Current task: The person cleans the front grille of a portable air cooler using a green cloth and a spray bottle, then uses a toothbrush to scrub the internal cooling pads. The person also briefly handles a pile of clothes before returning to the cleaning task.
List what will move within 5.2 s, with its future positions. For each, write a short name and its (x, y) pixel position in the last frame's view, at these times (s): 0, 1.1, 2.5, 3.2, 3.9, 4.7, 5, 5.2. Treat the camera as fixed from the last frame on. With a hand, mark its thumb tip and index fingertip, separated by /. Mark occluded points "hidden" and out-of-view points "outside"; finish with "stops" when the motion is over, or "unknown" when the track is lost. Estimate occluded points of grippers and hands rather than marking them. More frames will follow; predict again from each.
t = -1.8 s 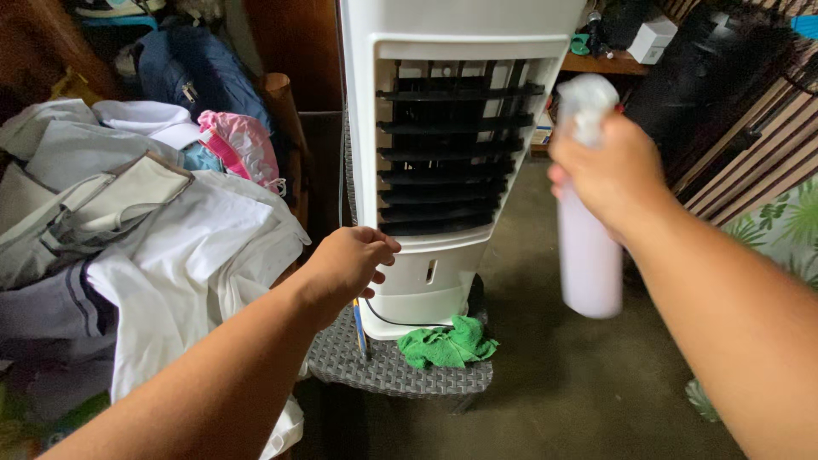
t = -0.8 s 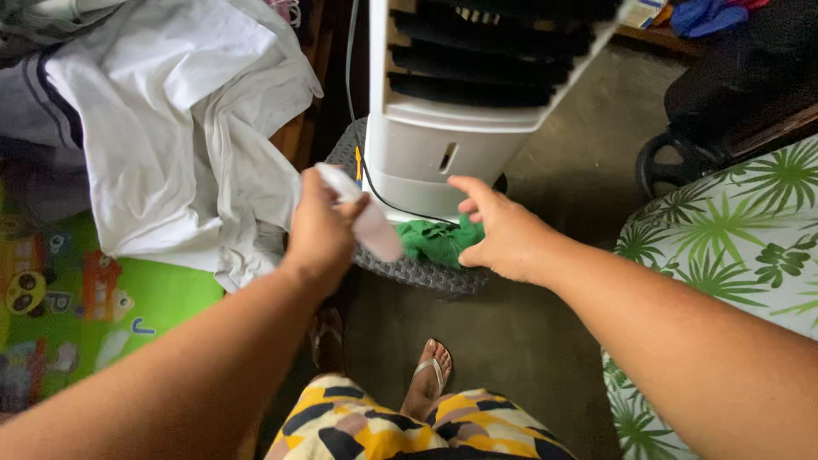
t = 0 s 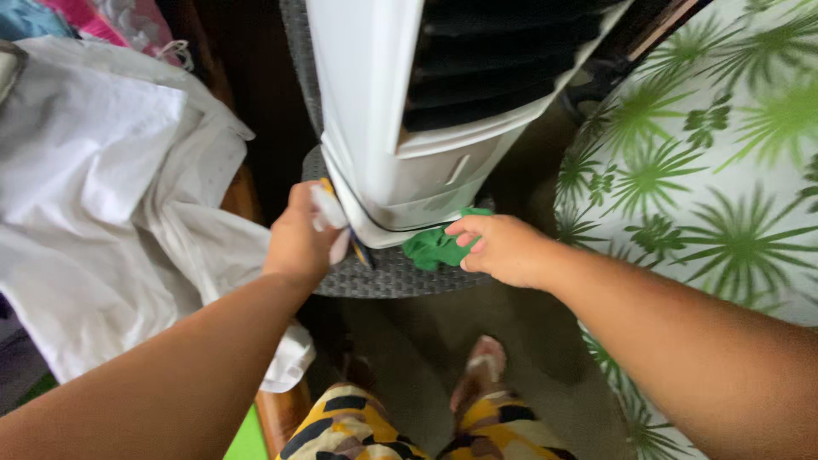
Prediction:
pale pink spray bottle: (332, 227) (450, 361) stops
yellow and blue toothbrush: (354, 239) (404, 250) hidden hidden outside outside outside outside
left hand: (346, 220)/(324, 185) (303, 253)/(286, 225) outside outside outside outside outside outside
right hand: (468, 267)/(452, 236) (416, 269)/(425, 259) outside outside (812, 43)/outside outside (792, 190)/(810, 62) (786, 223)/outside

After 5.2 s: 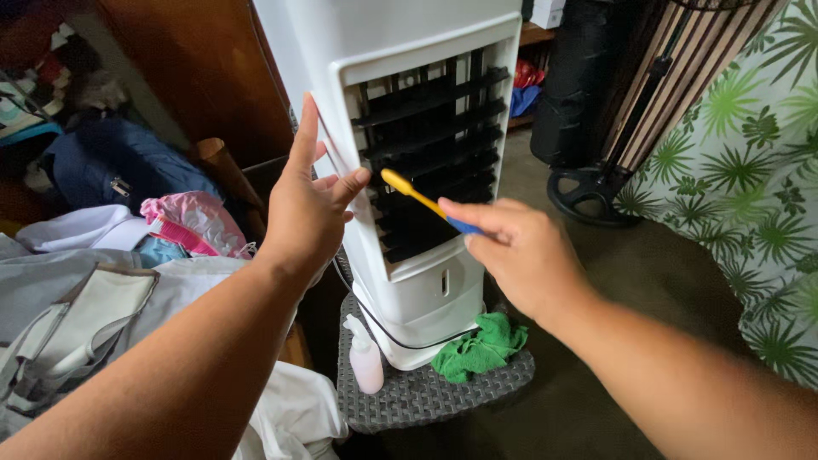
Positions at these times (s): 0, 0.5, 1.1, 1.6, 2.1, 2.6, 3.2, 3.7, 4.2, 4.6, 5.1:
yellow and blue toothbrush: (458, 222) (435, 180) (432, 191) (416, 189) (407, 179) (451, 185) (406, 189) (414, 180) (457, 203) (459, 196) (431, 191)
right hand: (464, 239)/(443, 197) (448, 192)/(420, 170) (451, 208)/(425, 178) (426, 178)/(398, 169) (406, 179)/(385, 169) (458, 188)/(432, 156) (407, 177)/(387, 148) (400, 191)/(385, 154) (464, 223)/(446, 178) (459, 223)/(441, 176) (469, 218)/(450, 167)

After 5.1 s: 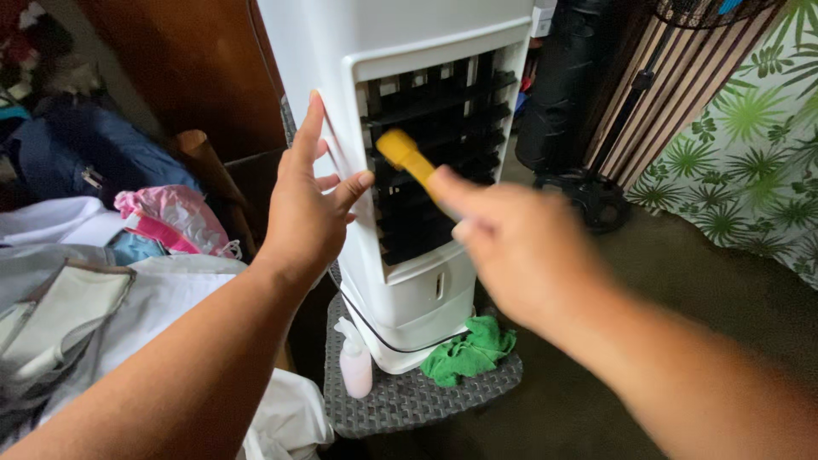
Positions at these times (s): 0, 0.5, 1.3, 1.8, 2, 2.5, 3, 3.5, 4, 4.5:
yellow and blue toothbrush: (442, 194) (566, 131) (572, 114) (576, 86) (585, 111) (563, 103) (583, 153) (522, 150) (485, 157) (493, 177)
left hand: (371, 186)/(316, 98) (411, 179)/(443, 143) (461, 151)/(473, 106) (461, 150)/(473, 106) (464, 146)/(476, 105) (463, 146)/(475, 105) (464, 148)/(483, 102) (463, 149)/(484, 109) (466, 159)/(481, 121) (453, 153)/(473, 124)
right hand: (480, 223)/(463, 171) (588, 161)/(573, 125) (585, 127)/(556, 109) (611, 113)/(575, 93) (604, 119)/(567, 99) (587, 118)/(555, 97) (602, 154)/(569, 133) (535, 158)/(515, 129) (486, 153)/(481, 133) (490, 174)/(491, 156)

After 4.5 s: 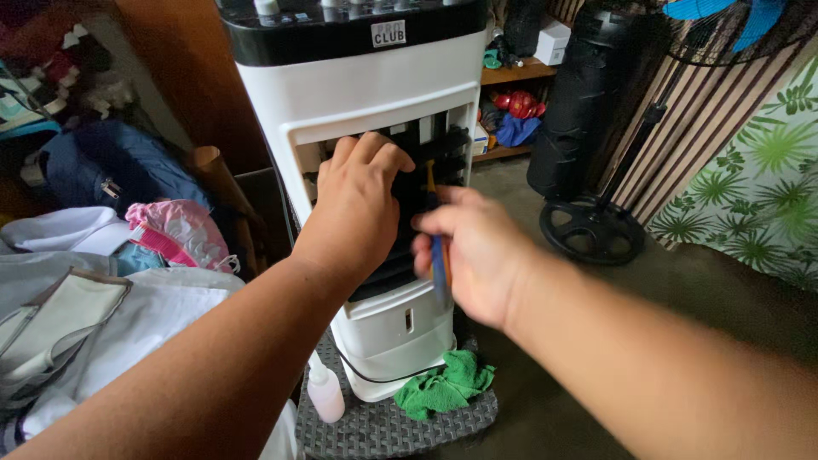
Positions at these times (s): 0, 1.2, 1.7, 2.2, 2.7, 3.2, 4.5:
yellow and blue toothbrush: (435, 220) (496, 240) (427, 216) (412, 223) (442, 216) (425, 222) (478, 198)
left hand: (389, 196)/(408, 168) (386, 218)/(407, 204) (377, 220)/(396, 177) (376, 226)/(400, 195) (366, 220)/(393, 184) (364, 225)/(390, 190) (358, 231)/(381, 192)
right hand: (430, 218)/(435, 198) (510, 260)/(513, 270) (440, 227)/(442, 234) (401, 239)/(404, 239) (459, 236)/(456, 238) (437, 253)/(435, 249) (499, 207)/(469, 185)

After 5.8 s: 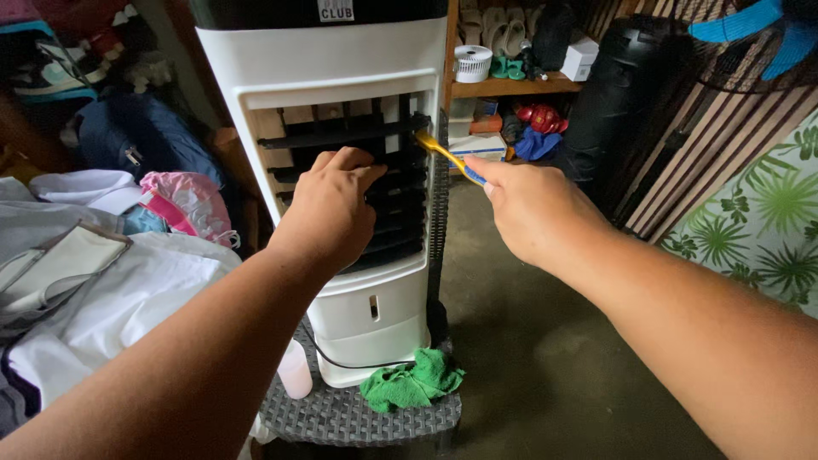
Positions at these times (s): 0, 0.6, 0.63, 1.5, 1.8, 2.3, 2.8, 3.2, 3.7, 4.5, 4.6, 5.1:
yellow and blue toothbrush: (472, 172) (487, 175) (481, 171) (461, 153) (494, 223) (491, 210) (488, 224) (482, 245) (485, 233) (480, 254) (484, 248) (470, 231)
left hand: (361, 205)/(384, 166) (363, 180)/(390, 150) (373, 178)/(403, 146) (374, 145)/(402, 114) (356, 183)/(389, 152) (350, 221)/(369, 182) (348, 216)/(370, 183) (346, 215)/(370, 182) (346, 208)/(367, 173) (339, 228)/(362, 180) (332, 245)/(353, 194) (344, 256)/(353, 210)
right hand: (496, 196)/(477, 166) (504, 191)/(488, 164) (505, 192)/(488, 162) (482, 177)/(469, 145) (504, 235)/(491, 204) (512, 230)/(493, 202) (494, 240)/(478, 211) (495, 272)/(479, 244) (499, 252)/(484, 223) (487, 268)/(473, 236) (497, 269)/(484, 237) (481, 246)/(469, 218)

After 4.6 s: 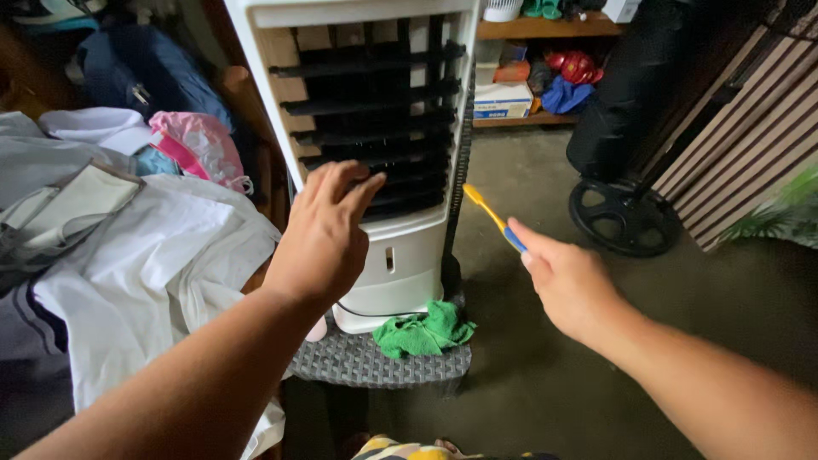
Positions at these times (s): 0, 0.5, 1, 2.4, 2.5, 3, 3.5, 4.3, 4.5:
yellow and blue toothbrush: (511, 235) (498, 217) (414, 212) (345, 220) (353, 235) (335, 217) (365, 263) (366, 210) (352, 216)
left hand: (353, 228)/(376, 175) (364, 238)/(375, 190) (301, 224)/(316, 198) (308, 164)/(304, 145) (305, 161)/(299, 141) (301, 160)/(298, 141) (297, 163)/(293, 136) stops
right hand: (524, 259)/(512, 224) (508, 234)/(497, 203) (443, 233)/(419, 195) (352, 236)/(354, 202) (363, 262)/(361, 224) (339, 235)/(337, 198) (369, 280)/(367, 239) (379, 225)/(364, 201) (352, 225)/(346, 196)

